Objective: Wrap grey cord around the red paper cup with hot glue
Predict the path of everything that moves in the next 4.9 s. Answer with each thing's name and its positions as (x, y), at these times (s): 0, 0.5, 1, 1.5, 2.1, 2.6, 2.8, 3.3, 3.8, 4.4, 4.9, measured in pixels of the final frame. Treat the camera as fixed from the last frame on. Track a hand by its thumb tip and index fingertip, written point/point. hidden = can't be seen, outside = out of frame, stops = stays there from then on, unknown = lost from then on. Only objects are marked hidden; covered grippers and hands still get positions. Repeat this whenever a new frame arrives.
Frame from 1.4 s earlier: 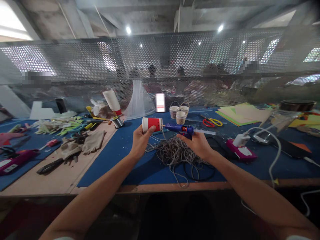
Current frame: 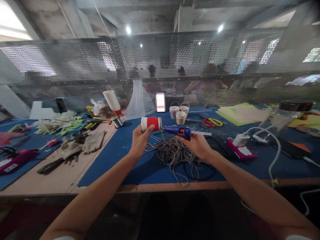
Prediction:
red paper cup: (151, 124) (152, 125) (153, 125) (155, 127) (156, 129) (155, 128) (154, 127) (152, 125) (155, 127) (157, 128) (157, 129)
blue hot glue gun: (181, 131) (181, 131) (183, 126) (191, 118) (191, 129) (190, 130) (190, 130) (191, 130) hidden hidden hidden
left hand: (154, 125)/(154, 123) (155, 125)/(155, 124) (155, 127)/(156, 126) (157, 128)/(157, 127) (156, 127)/(157, 129) (156, 127)/(157, 127) (154, 126)/(156, 124) (153, 126)/(154, 127) (157, 127)/(157, 130) (159, 129)/(159, 131) (159, 129)/(159, 131)
right hand: (178, 137)/(180, 135) (178, 136)/(179, 133) (179, 133)/(182, 135) (189, 123)/(190, 128) (189, 129)/(198, 136) (190, 124)/(193, 126) (171, 129)/(174, 132) (166, 132)/(167, 133) (167, 132)/(167, 131) (168, 128)/(168, 128) (169, 127)/(169, 128)

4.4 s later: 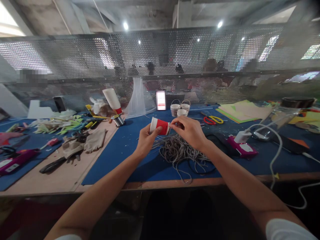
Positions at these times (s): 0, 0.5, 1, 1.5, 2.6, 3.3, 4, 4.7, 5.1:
right hand: (171, 126)/(171, 125) (172, 125)/(172, 125) (173, 124)/(173, 125) (173, 123)/(174, 124) (174, 124)/(175, 124) (174, 124)/(175, 124) (173, 124)/(174, 125) (179, 119)/(174, 121) (173, 128)/(172, 124)

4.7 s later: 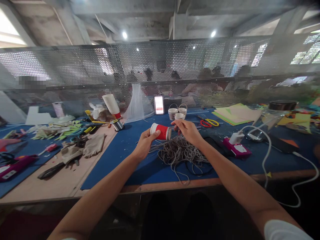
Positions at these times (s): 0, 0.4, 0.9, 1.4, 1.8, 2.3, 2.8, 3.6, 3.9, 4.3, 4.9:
red paper cup: (161, 132) (160, 131) (160, 132) (156, 128) (151, 126) (152, 127) (153, 128) (156, 128) stops
blue hot glue gun: (180, 132) (180, 132) (180, 132) (180, 132) (180, 132) (189, 131) (189, 124) (186, 120) (184, 125) (185, 130) (182, 131)
left hand: (161, 131)/(162, 130) (159, 129)/(161, 129) (161, 131)/(162, 129) (158, 129)/(158, 126) (154, 126)/(153, 124) (154, 126)/(153, 124) (153, 126)/(153, 126) (157, 128)/(156, 127) (157, 127)/(157, 127) (156, 126)/(156, 128) (154, 126)/(156, 128)
right hand: (176, 122)/(171, 125) (170, 131)/(169, 127) (174, 130)/(170, 128) (172, 131)/(170, 130) (172, 139)/(166, 137) (192, 129)/(196, 131) (192, 127)/(196, 130) (184, 128)/(187, 127) (182, 131)/(184, 133) (180, 134)/(183, 134) (178, 136)/(183, 136)

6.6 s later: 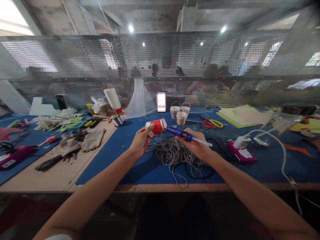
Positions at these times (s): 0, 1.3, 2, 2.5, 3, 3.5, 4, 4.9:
blue hot glue gun: (182, 134) (181, 135) (182, 133) (183, 133) (182, 133) (183, 133) (188, 122) (189, 127)
right hand: (178, 139)/(184, 139) (178, 139)/(184, 139) (179, 138)/(185, 139) (179, 137)/(186, 139) (179, 138)/(186, 139) (178, 137)/(184, 139) (187, 128)/(187, 131) (189, 129)/(197, 137)

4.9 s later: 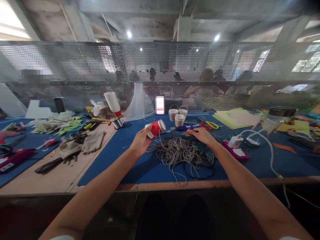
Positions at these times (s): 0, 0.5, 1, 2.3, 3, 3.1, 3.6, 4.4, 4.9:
left hand: (153, 125)/(154, 127) (154, 126)/(155, 127) (153, 125)/(155, 127) (157, 128)/(159, 131) (159, 129)/(158, 135) stops
right hand: (187, 130)/(195, 138) (191, 132)/(196, 134) (163, 140)/(162, 138) (170, 127)/(169, 127) (171, 125)/(170, 126) stops

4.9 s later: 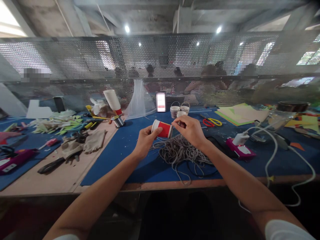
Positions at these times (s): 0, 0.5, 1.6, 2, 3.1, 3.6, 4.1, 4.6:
red paper cup: (162, 129) (162, 129) (162, 127) (164, 128) (155, 124) (156, 125) stops
blue hot glue gun: (192, 131) (192, 131) (192, 131) (192, 131) (192, 131) (193, 130) (192, 114) (192, 121)
left hand: (162, 128)/(161, 134) (162, 128)/(162, 133) (160, 126)/(163, 125) (162, 129)/(165, 126) (155, 123)/(155, 122) (156, 123)/(156, 123) (155, 123)/(155, 123) (158, 125)/(157, 124)
right hand: (174, 124)/(174, 125) (174, 124)/(174, 125) (174, 127)/(172, 124) (176, 126)/(173, 125) (191, 122)/(192, 122) (196, 132)/(201, 135) (197, 120)/(196, 120) (186, 127)/(187, 130)

